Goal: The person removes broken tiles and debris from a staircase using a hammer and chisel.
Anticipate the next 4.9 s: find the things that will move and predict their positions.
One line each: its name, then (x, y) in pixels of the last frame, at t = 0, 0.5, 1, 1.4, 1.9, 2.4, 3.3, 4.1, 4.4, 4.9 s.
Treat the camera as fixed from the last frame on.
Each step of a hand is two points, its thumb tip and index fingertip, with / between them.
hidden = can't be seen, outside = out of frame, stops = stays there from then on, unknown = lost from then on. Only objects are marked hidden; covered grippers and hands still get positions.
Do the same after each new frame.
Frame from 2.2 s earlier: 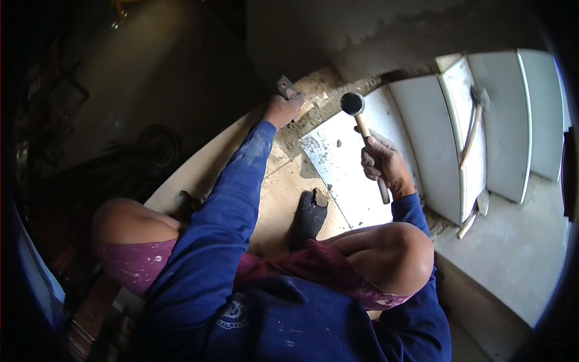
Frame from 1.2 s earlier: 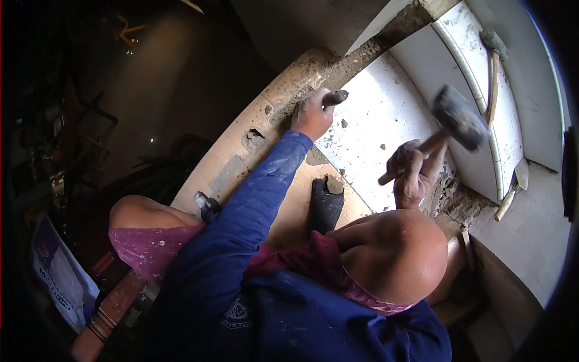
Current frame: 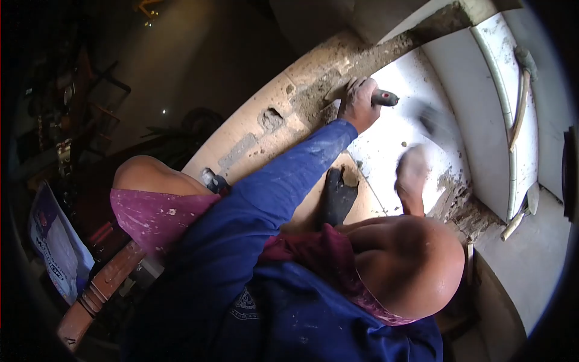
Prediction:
black rubber mallet with wooden handle: (423, 131) (464, 139) (407, 129) (466, 141) (432, 128) (437, 120) (468, 70) (409, 46) outside (227, 45)
metal scraper chisel with dark handle: (366, 95) (373, 104) (360, 96) (362, 96) (346, 70) (355, 54) (353, 59) (304, 57) (299, 70) (297, 70)
left hand: (376, 95)/(374, 93) (390, 105)/(385, 101) (375, 94)/(374, 89) (371, 100)/(372, 93) (359, 62)/(355, 65) (359, 78)/(361, 69) (344, 75)/(356, 70) (311, 63)/(307, 62) (303, 70)/(300, 69) (302, 68)/(296, 71)
right hand: (403, 156)/(403, 163) (443, 150)/(435, 154) (400, 145)/(398, 148) (437, 150)/(427, 149) (415, 144)/(409, 148) (422, 139)/(417, 146) (419, 85)/(421, 71) (408, 78)/(407, 73) (318, 12)/outside (239, 34)/(232, 31)

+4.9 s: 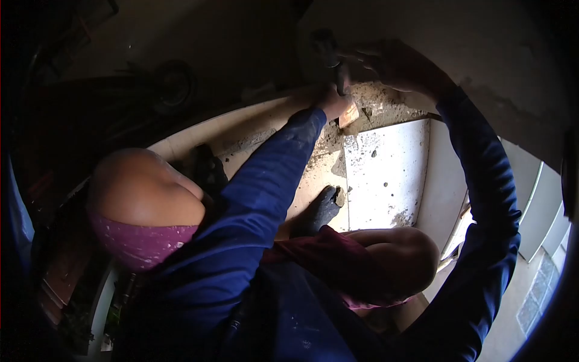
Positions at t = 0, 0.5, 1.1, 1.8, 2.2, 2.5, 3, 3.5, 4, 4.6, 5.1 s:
black rubber mallet with wooden handle: (338, 51) (348, 42) (360, 31) (377, 19) (365, 28) (353, 37) (338, 51) (343, 40) (354, 44) (435, 57) (452, 77)
metal scraper chisel with dark handle: (344, 92) (347, 98) (360, 88) (349, 92) (346, 92) (344, 96) (343, 95) (345, 95) (348, 97) (359, 102) (349, 98)
left hand: (351, 96)/(340, 92) (353, 103)/(341, 97) (364, 96)/(349, 86) (357, 96)/(341, 94) (352, 98)/(342, 94) (353, 102)/(341, 96) (347, 96)/(335, 93) (350, 98)/(335, 92) (354, 102)/(340, 95) (365, 104)/(351, 103) (358, 97)/(346, 95)
right hand: (364, 56)/(351, 41) (385, 40)/(370, 23) (400, 50)/(385, 37) (409, 51)/(392, 27) (418, 36)/(397, 6) (397, 62)/(379, 38) (373, 57)/(359, 43) (372, 57)/(359, 41) (383, 62)/(369, 44) (450, 92)/(448, 65) (455, 111)/(459, 90)

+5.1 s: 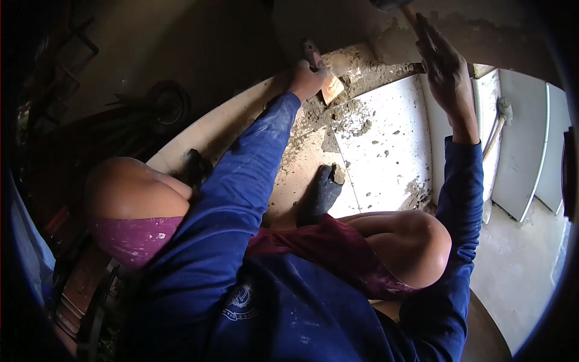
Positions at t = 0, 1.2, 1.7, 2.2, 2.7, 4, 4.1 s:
black rubber mallet with wooden handle: (403, 8) (418, 48) (433, 79) (411, 24) (383, 54) (479, 21) (448, 30)
metal scraper chisel with dark handle: (320, 71) (344, 68) (349, 54) (356, 76) (353, 69) (375, 67) (376, 66)
left hand: (328, 67)/(317, 68) (348, 77)/(341, 70) (353, 60)/(344, 54) (356, 81)/(351, 76) (358, 76)/(355, 67) (377, 77)/(371, 71) (378, 76)/(372, 70)
right hand: (421, 44)/(415, 19) (422, 83)/(428, 63) (428, 109)/(436, 92) (417, 65)/(427, 38) (404, 89)/(403, 67) (471, 82)/(472, 49) (442, 83)/(443, 53)

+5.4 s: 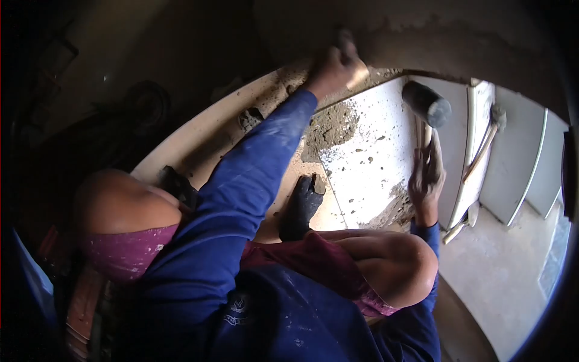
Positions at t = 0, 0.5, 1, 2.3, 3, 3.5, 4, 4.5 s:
black rubber mallet with wooden handle: (425, 118) (405, 165) (483, 200) (436, 103) (466, 116) (471, 128) (509, 141) (503, 139)
metal scraper chisel with dark handle: (350, 56) (363, 67) (376, 104) (371, 79) (355, 65) (364, 68) (369, 73) (372, 73)
left hand: (355, 60)/(347, 64) (373, 70)/(362, 66) (374, 105)/(381, 101) (376, 90)/(373, 79) (362, 74)/(358, 69) (371, 80)/(367, 71) (378, 87)/(372, 78) (378, 87)/(371, 76)
right hand: (421, 149)/(431, 127) (392, 189)/(402, 176) (451, 207)/(474, 191) (431, 139)/(444, 120) (445, 148)/(465, 128) (451, 168)/(465, 148) (465, 163)/(483, 141) (471, 170)/(487, 150)

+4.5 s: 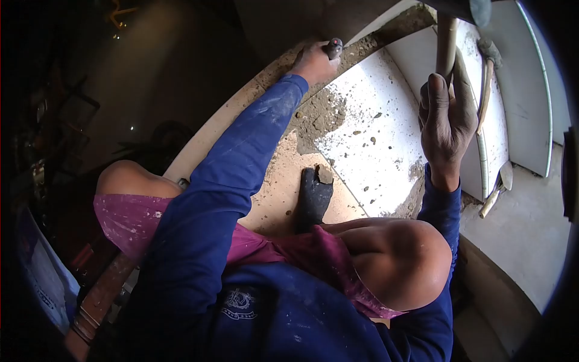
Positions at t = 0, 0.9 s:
black rubber mallet with wooden handle: (449, 25) (402, 51)
metal scraper chisel with dark handle: (332, 51) (346, 52)
right hand: (433, 78)/(445, 51) (416, 97)/(420, 74)

